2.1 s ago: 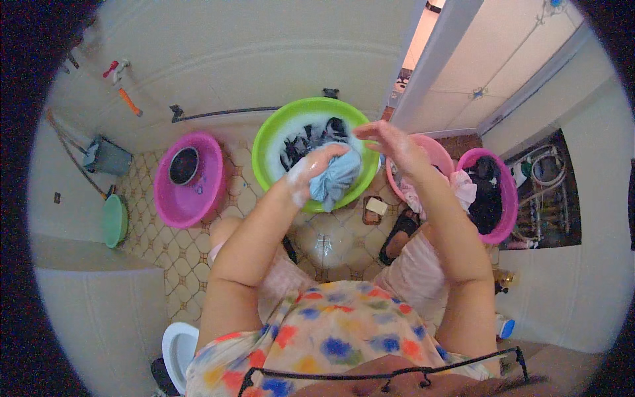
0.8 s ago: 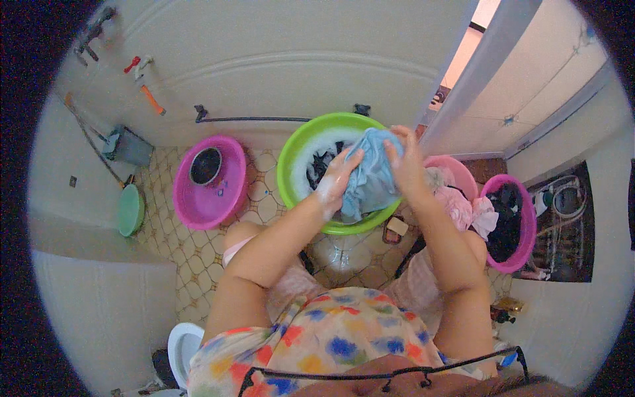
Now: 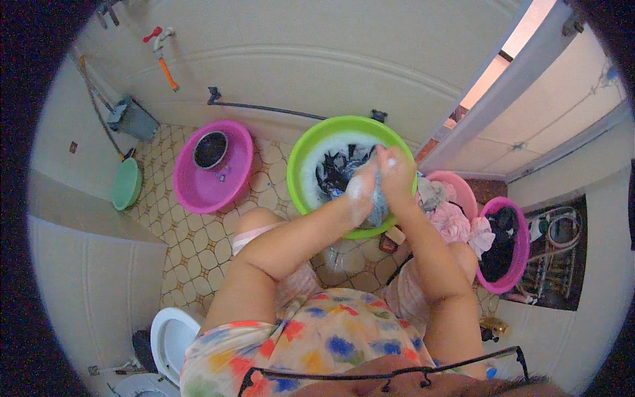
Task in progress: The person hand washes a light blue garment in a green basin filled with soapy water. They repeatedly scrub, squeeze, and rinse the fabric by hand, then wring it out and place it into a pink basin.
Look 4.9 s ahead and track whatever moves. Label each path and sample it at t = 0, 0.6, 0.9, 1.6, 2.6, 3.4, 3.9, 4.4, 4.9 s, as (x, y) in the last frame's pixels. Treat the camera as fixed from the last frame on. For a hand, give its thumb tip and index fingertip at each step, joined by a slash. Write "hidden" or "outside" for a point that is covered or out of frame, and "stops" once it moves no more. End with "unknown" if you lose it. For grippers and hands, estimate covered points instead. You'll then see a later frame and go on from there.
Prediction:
light blue garment: (378, 198) (380, 188) (371, 199) (378, 173) (358, 187) (371, 193) (367, 175) (352, 177) (373, 179)
left hand: (379, 154)/(391, 159) (389, 153)/(399, 154) (374, 155)/(386, 156) (369, 138)/(373, 138) (367, 145)/(379, 144) (379, 145)/(389, 146) (365, 131)/(385, 144) (326, 126)/(339, 133) (356, 171)/(355, 159)
right hand: (373, 154)/(380, 162) (385, 140)/(390, 149) (365, 152)/(373, 160) (400, 142)/(410, 146) (350, 156)/(357, 155) (374, 140)/(379, 137) (386, 133)/(383, 136) (398, 155)/(393, 157) (410, 146)/(408, 146)

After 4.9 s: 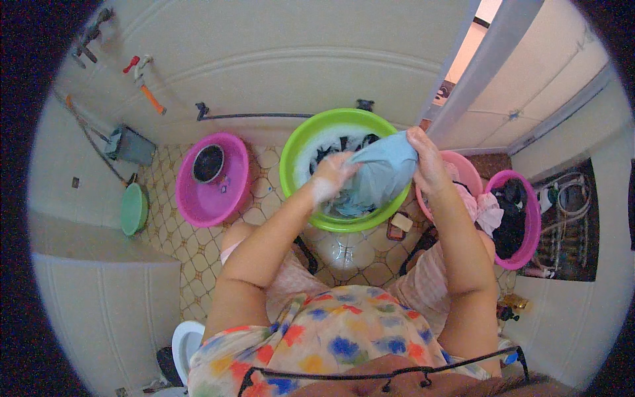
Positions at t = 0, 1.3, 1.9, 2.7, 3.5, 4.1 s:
light blue garment: (377, 175) (361, 168) (377, 180) (377, 167) (359, 171) (375, 165)
left hand: (360, 169)/(358, 159) (357, 143)/(374, 146) (375, 137)/(386, 139) (375, 136)/(385, 140) (349, 130)/(369, 137) (354, 147)/(357, 140)
right hand: (408, 136)/(405, 137) (349, 156)/(355, 147) (372, 133)/(380, 136) (372, 125)/(378, 129) (380, 159)/(368, 144) (413, 120)/(402, 123)

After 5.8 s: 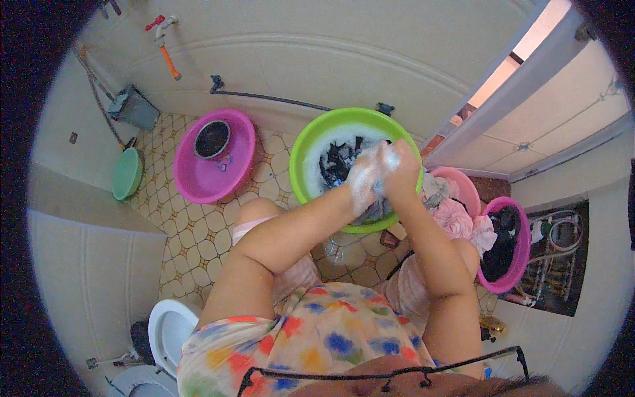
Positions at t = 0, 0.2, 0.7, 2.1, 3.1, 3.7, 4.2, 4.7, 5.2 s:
light blue garment: (378, 194) (373, 188) (383, 188) (381, 185) (381, 183) (356, 198) (356, 196) (358, 197) (382, 168)
left hand: (384, 145)/(394, 149) (385, 143)/(394, 148) (386, 146)/(398, 150) (385, 145)/(398, 148) (389, 142)/(398, 146) (369, 138)/(380, 142) (374, 142)/(384, 144) (373, 135)/(379, 144) (367, 126)/(385, 133)
right hand: (379, 154)/(387, 148) (380, 151)/(387, 148) (383, 149)/(390, 149) (383, 144)/(390, 146) (386, 142)/(391, 146) (369, 149)/(379, 150) (356, 160)/(366, 162) (359, 161)/(369, 165) (423, 135)/(420, 145)

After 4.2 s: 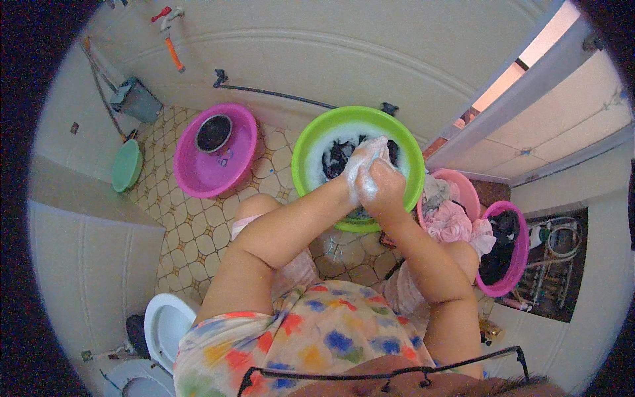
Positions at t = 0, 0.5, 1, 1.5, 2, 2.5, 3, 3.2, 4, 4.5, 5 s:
light blue garment: (361, 203) (363, 205) (387, 176) (377, 185) (381, 186) (393, 181) (393, 188) (369, 208) (380, 182) (368, 180) (378, 188)
left hand: (381, 150)/(390, 153) (380, 144)/(385, 152) (374, 135)/(391, 143) (369, 139)/(372, 142) (375, 154)/(380, 156) (385, 153)/(384, 145) (397, 151)/(409, 155) (385, 147)/(398, 152) (367, 134)/(386, 143) (357, 141)/(364, 139) (365, 168)/(367, 154)
right hand: (362, 168)/(372, 170) (366, 169)/(375, 174) (429, 145)/(425, 154) (412, 166)/(402, 168) (420, 165)/(415, 155) (427, 150)/(428, 146) (392, 148)/(398, 155) (371, 163)/(375, 161) (399, 157)/(397, 155) (402, 190)/(400, 167) (419, 166)/(417, 164)

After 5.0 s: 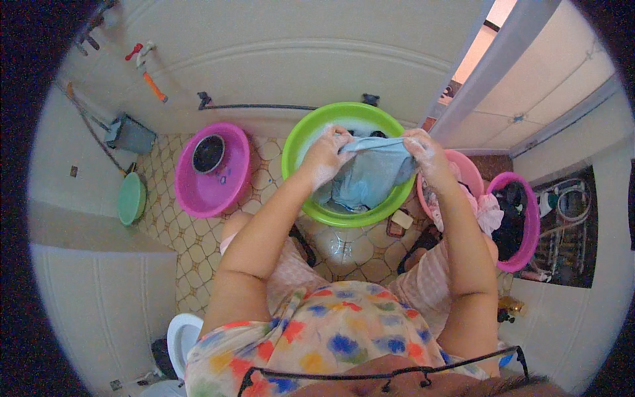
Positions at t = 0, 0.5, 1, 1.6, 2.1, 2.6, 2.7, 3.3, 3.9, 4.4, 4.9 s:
light blue garment: (369, 173) (381, 164) (377, 178) (359, 171) (363, 181) (376, 184) (382, 173) (372, 175) (353, 169) (360, 170) (375, 175)
left hand: (354, 155)/(353, 141) (363, 130)/(377, 132) (376, 132)/(389, 133) (366, 134)/(369, 140) (369, 131)/(376, 139) (375, 137)/(386, 140) (382, 136)/(393, 142) (367, 137)/(386, 140) (316, 123)/(344, 124) (336, 137)/(349, 137) (369, 166)/(372, 151)
right hand: (406, 143)/(404, 142) (400, 129)/(401, 131) (377, 135)/(381, 137) (355, 159)/(365, 161) (359, 153)/(368, 154) (373, 140)/(380, 138) (383, 133)/(389, 132) (378, 133)/(382, 135) (386, 153)/(382, 150) (405, 135)/(391, 135) (408, 127)/(393, 127)

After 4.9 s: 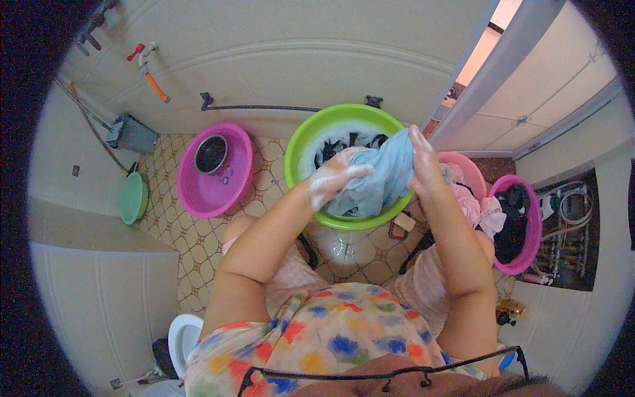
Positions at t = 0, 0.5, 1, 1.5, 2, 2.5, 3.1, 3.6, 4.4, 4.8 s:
light blue garment: (379, 177) (364, 173) (358, 168) (360, 179) (364, 182) (391, 162) (369, 167) (365, 166) (380, 173) (379, 173)
left hand: (374, 168)/(377, 153) (357, 131)/(370, 134) (364, 133)/(367, 150) (367, 140)/(371, 150) (376, 153)/(383, 144) (376, 169)/(384, 156) (361, 122)/(370, 127) (372, 131)/(381, 136) (378, 131)/(390, 132) (378, 133)/(389, 134)
right hand: (413, 129)/(398, 128) (374, 150)/(376, 145) (351, 162)/(360, 162) (355, 161)/(363, 164) (380, 164)/(378, 156) (414, 127)/(406, 122) (374, 149)/(378, 136) (362, 149)/(369, 146) (377, 128)/(384, 134) (376, 131)/(381, 133)

